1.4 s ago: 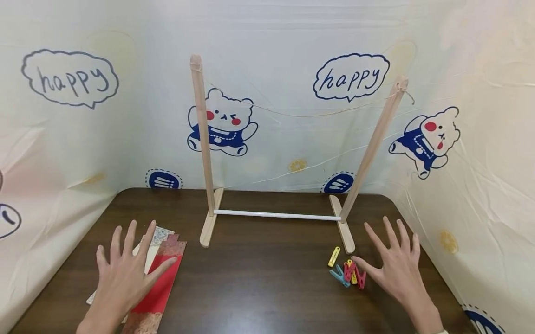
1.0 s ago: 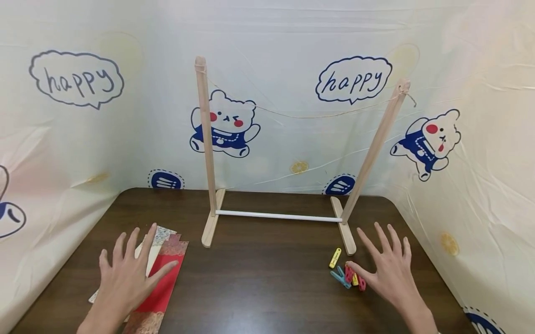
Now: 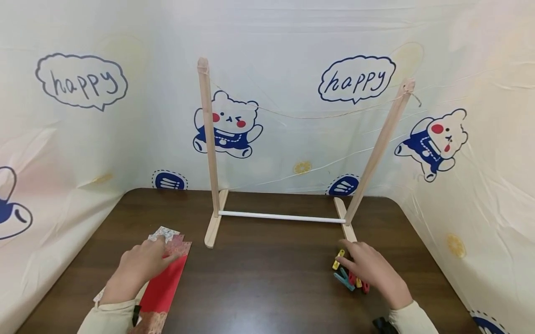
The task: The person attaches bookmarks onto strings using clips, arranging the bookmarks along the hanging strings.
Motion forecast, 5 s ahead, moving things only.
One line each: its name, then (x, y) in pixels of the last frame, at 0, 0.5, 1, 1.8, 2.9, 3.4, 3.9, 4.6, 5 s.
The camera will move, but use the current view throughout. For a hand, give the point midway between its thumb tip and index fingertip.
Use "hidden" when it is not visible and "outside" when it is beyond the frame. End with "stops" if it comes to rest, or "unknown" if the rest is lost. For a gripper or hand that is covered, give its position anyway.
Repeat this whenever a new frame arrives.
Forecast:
red bookmark with dark patterned ends: (164, 286) (169, 284) (169, 280) (187, 267) (202, 236) (202, 222) (204, 206) (203, 176) (205, 163)
yellow clip: (339, 259) (339, 259) (338, 257) (343, 249) (341, 225) (342, 211) (338, 198) (325, 177) (307, 163)
left hand: (163, 257) (167, 274) (162, 266) (176, 256) (189, 232) (188, 217) (189, 200) (189, 169) (190, 156)
right hand: (329, 252) (331, 259) (333, 258) (332, 246) (334, 223) (335, 212) (332, 198) (316, 177) (297, 163)

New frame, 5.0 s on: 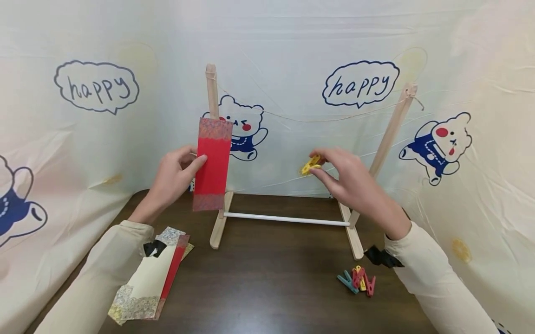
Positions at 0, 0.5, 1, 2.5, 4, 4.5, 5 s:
red bookmark with dark patterned ends: (212, 164) (216, 144) (219, 132) (211, 127) stops
yellow clip: (311, 165) (277, 125) (242, 82) (230, 84) stops
left hand: (198, 158) (203, 137) (205, 125) (201, 132) (174, 163) (172, 190) (170, 223)
right hand: (301, 164) (266, 122) (235, 72) (237, 75) (304, 164) (321, 200) (340, 224)

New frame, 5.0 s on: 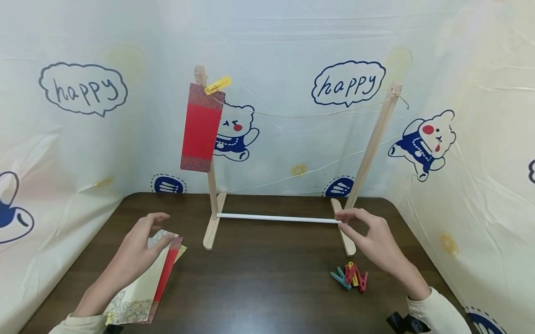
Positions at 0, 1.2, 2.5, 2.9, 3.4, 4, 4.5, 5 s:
cream bookmark with patterned ends: (146, 279) (149, 276) (152, 278) (153, 271) (161, 266) (168, 262) (172, 262) (183, 256)
red clip: (362, 282) (362, 282) (362, 282) (361, 281) (362, 283) (361, 286) (371, 279) (381, 265)
left hand: (162, 225) (136, 261) (137, 268) (137, 258) (143, 257) (153, 253) (157, 254) (168, 248)
right hand: (331, 221) (360, 256) (357, 269) (356, 273) (356, 280) (359, 282) (367, 283) (375, 268)

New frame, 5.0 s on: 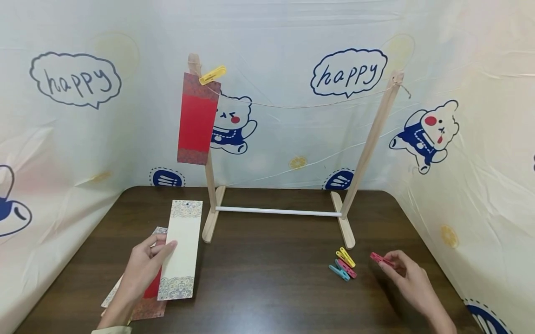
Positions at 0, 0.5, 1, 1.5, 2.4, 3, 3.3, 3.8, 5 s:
cream bookmark with patterned ends: (181, 250) (188, 245) (193, 234) (200, 220) (208, 191) (212, 175) (216, 165) (221, 157) (223, 155)
red clip: (380, 259) (377, 240) (372, 225) (366, 213) (348, 179) (320, 151) (302, 133) (267, 107) (239, 108)
left hand: (166, 241) (175, 238) (180, 230) (187, 218) (196, 190) (202, 174) (205, 164) (210, 155) (212, 155)
right hand: (374, 262) (373, 242) (367, 227) (359, 213) (340, 170) (315, 150) (298, 132) (266, 97) (231, 98)

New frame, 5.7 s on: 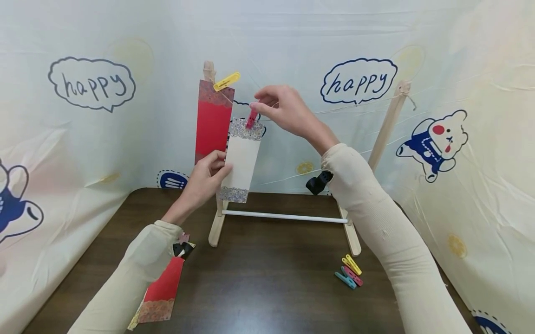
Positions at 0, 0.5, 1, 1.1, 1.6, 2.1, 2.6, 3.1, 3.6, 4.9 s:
left hand: (224, 164) (220, 171) (215, 180) (215, 182) (213, 192) (206, 202) (197, 211) (188, 227) (176, 239) (157, 264)
right hand: (244, 103) (265, 112) (284, 138) (286, 141) (298, 159) (312, 185) (325, 204) (338, 227) (351, 246) (353, 264)

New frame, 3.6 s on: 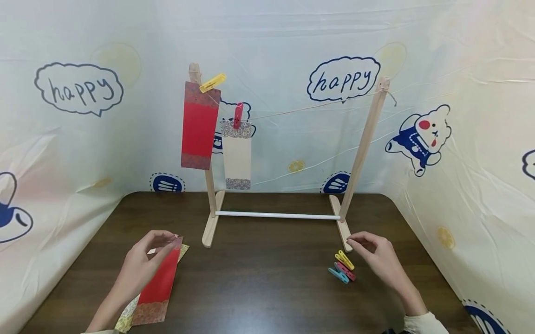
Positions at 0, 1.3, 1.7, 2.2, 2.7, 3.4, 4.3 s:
red bookmark with gold patterned ends: (160, 281) (160, 280) (161, 278) (165, 281) (170, 270) (177, 262) (186, 257)
yellow clip: (344, 260) (344, 260) (344, 260) (342, 258) (341, 258) (344, 255) (361, 255)
left hand: (167, 240) (150, 266) (149, 276) (152, 277) (158, 264) (163, 261) (173, 255)
right hand: (341, 242) (345, 260) (342, 264) (338, 265) (339, 265) (342, 261) (357, 248)

